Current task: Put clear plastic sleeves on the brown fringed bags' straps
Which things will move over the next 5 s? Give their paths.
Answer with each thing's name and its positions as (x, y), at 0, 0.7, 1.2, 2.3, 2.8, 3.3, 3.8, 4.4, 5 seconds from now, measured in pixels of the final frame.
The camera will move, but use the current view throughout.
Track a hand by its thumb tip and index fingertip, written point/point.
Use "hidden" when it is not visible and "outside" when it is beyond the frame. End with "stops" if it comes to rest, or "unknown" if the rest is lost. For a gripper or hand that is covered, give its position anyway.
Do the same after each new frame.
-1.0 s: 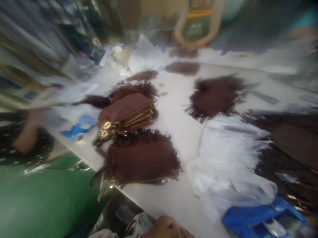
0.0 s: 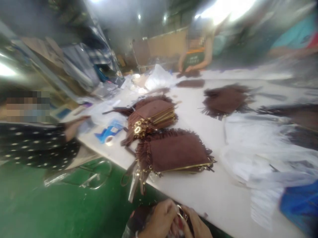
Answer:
brown wrist strap with gold clasp: (182, 214) (158, 199) (162, 181) (173, 164) (174, 163) (171, 182) (174, 178) (173, 181) (162, 197)
brown fringed bag: (176, 152) (176, 152) (175, 152) (178, 147) (177, 145) (173, 155) stops
left hand: (177, 205)/(178, 215) (148, 171)/(150, 167) (153, 165)/(156, 167) (167, 162)/(168, 165) (168, 159)/(168, 165) (148, 176)/(153, 175) (139, 170)/(138, 164) (139, 165)/(140, 159) (138, 164)/(142, 158)

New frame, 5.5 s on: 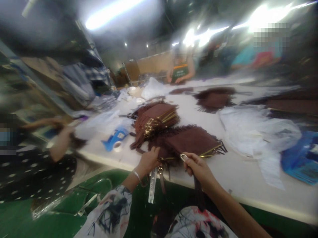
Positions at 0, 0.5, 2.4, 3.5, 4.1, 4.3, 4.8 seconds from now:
brown wrist strap with gold clasp: (194, 175) (197, 175) hidden (177, 176) stops
clear plastic sleeve: hidden hidden hidden (289, 200) (233, 205) (222, 204) (201, 198)
left hand: (160, 162)/(161, 148) (155, 148)/(162, 144) (199, 168)/(195, 172) (199, 170)/(197, 176) (237, 216)/(227, 195) (221, 210)/(217, 207) (197, 197)/(196, 203)

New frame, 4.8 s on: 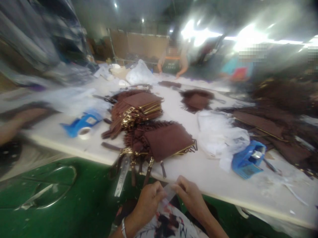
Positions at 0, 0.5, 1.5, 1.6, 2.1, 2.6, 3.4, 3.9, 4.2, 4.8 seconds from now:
clear plastic sleeve: (168, 194) (159, 185) (164, 195) (163, 195) (158, 193) (160, 193) (161, 194) (160, 169) (157, 167) (157, 170)
left hand: (165, 193)/(163, 199) (158, 184)/(154, 193) (162, 199)/(158, 203) (161, 198)/(159, 203) (158, 188)/(157, 184) (158, 186)/(160, 186) (156, 189)/(161, 191) (152, 182)/(154, 185) (149, 181)/(151, 184) (150, 179)/(153, 181)
right hand: (174, 185)/(180, 193) (163, 184)/(163, 183) (167, 189)/(172, 197) (166, 189)/(171, 197) (163, 189)/(166, 196) (165, 190)/(162, 193) (168, 189)/(167, 195) (166, 171)/(165, 169) (161, 168)/(161, 173) (160, 170)/(161, 173)

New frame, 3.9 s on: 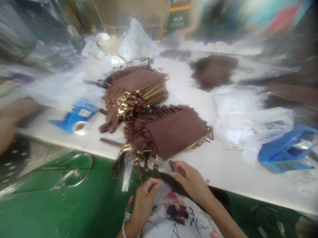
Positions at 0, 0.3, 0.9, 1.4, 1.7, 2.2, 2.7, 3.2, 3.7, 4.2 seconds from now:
clear plastic sleeve: (167, 169) (164, 168) (165, 171) (166, 184) (169, 184) (171, 178) (172, 175) (171, 173) (173, 172) (174, 175)
left hand: (159, 184)/(162, 187) (156, 183)/(159, 185) (157, 182)/(160, 182) (164, 176)/(165, 181) (166, 174)/(166, 179) (168, 175)/(168, 171) (169, 172)/(170, 168) (168, 166)/(169, 163) (169, 161)/(167, 165) (171, 161)/(170, 166)
right hand: (175, 172)/(174, 168) (169, 170)/(169, 175) (168, 171)/(169, 175) (171, 171)/(172, 174) (176, 176)/(175, 177) (179, 170)/(176, 174) (178, 165)/(176, 169) (176, 161)/(174, 165) (176, 162)/(175, 164) (176, 168)/(172, 167)

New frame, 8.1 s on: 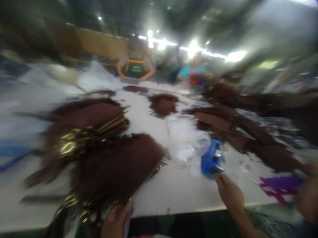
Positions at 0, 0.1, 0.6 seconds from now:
clear plastic sleeve: (128, 219) (127, 223) (125, 228)
left hand: (130, 200)/(132, 204) (129, 201)/(129, 209) (128, 209)/(127, 213)
right hand: (216, 179)/(215, 179) (198, 183)/(198, 179) (134, 205)/(127, 212)

